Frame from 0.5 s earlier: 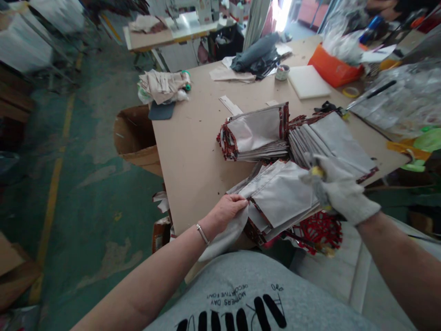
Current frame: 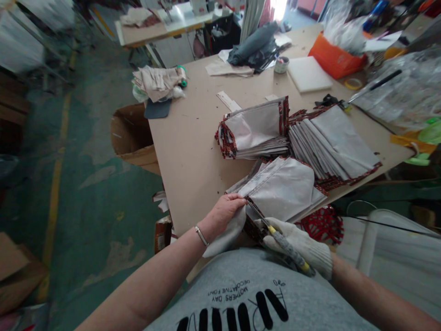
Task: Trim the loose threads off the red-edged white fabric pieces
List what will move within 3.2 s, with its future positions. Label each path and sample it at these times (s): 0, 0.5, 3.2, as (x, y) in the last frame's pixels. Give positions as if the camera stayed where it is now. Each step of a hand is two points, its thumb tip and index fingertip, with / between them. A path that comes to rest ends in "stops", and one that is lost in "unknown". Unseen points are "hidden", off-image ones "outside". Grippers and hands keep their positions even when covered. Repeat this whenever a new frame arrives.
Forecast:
red-edged white fabric piece: (227, 234) (228, 235) (283, 189)

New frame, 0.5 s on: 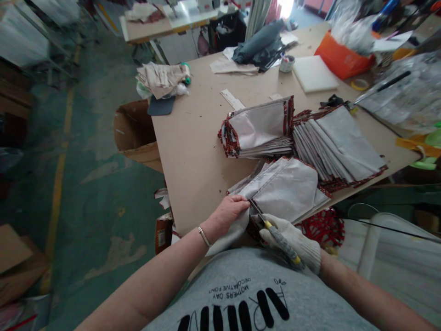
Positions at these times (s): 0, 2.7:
red-edged white fabric piece: (229, 234) (286, 190)

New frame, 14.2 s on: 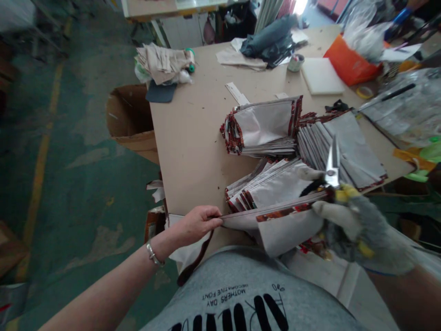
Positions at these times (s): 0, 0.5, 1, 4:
red-edged white fabric piece: (284, 225) (289, 206) (293, 190) hidden
red-edged white fabric piece: (189, 252) (241, 225) (241, 225) (292, 191)
left hand: (225, 221)/(222, 227) (257, 201)/(255, 204) (255, 203)/(254, 205) (254, 205)/(252, 207)

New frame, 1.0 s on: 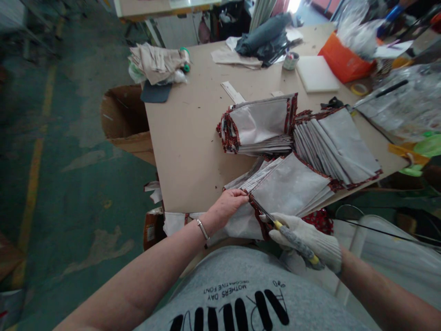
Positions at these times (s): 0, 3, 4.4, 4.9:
red-edged white fabric piece: (238, 223) (287, 188) hidden hidden
red-edged white fabric piece: hidden (220, 236) hidden (288, 187)
red-edged white fabric piece: hidden hidden (203, 247) (225, 228)
left hand: (252, 201)/(250, 203) (250, 203)/(248, 205) (234, 215)/(234, 222) (248, 197)/(245, 200)
right hand: (269, 235)/(268, 232) (262, 237)/(257, 227) unknown

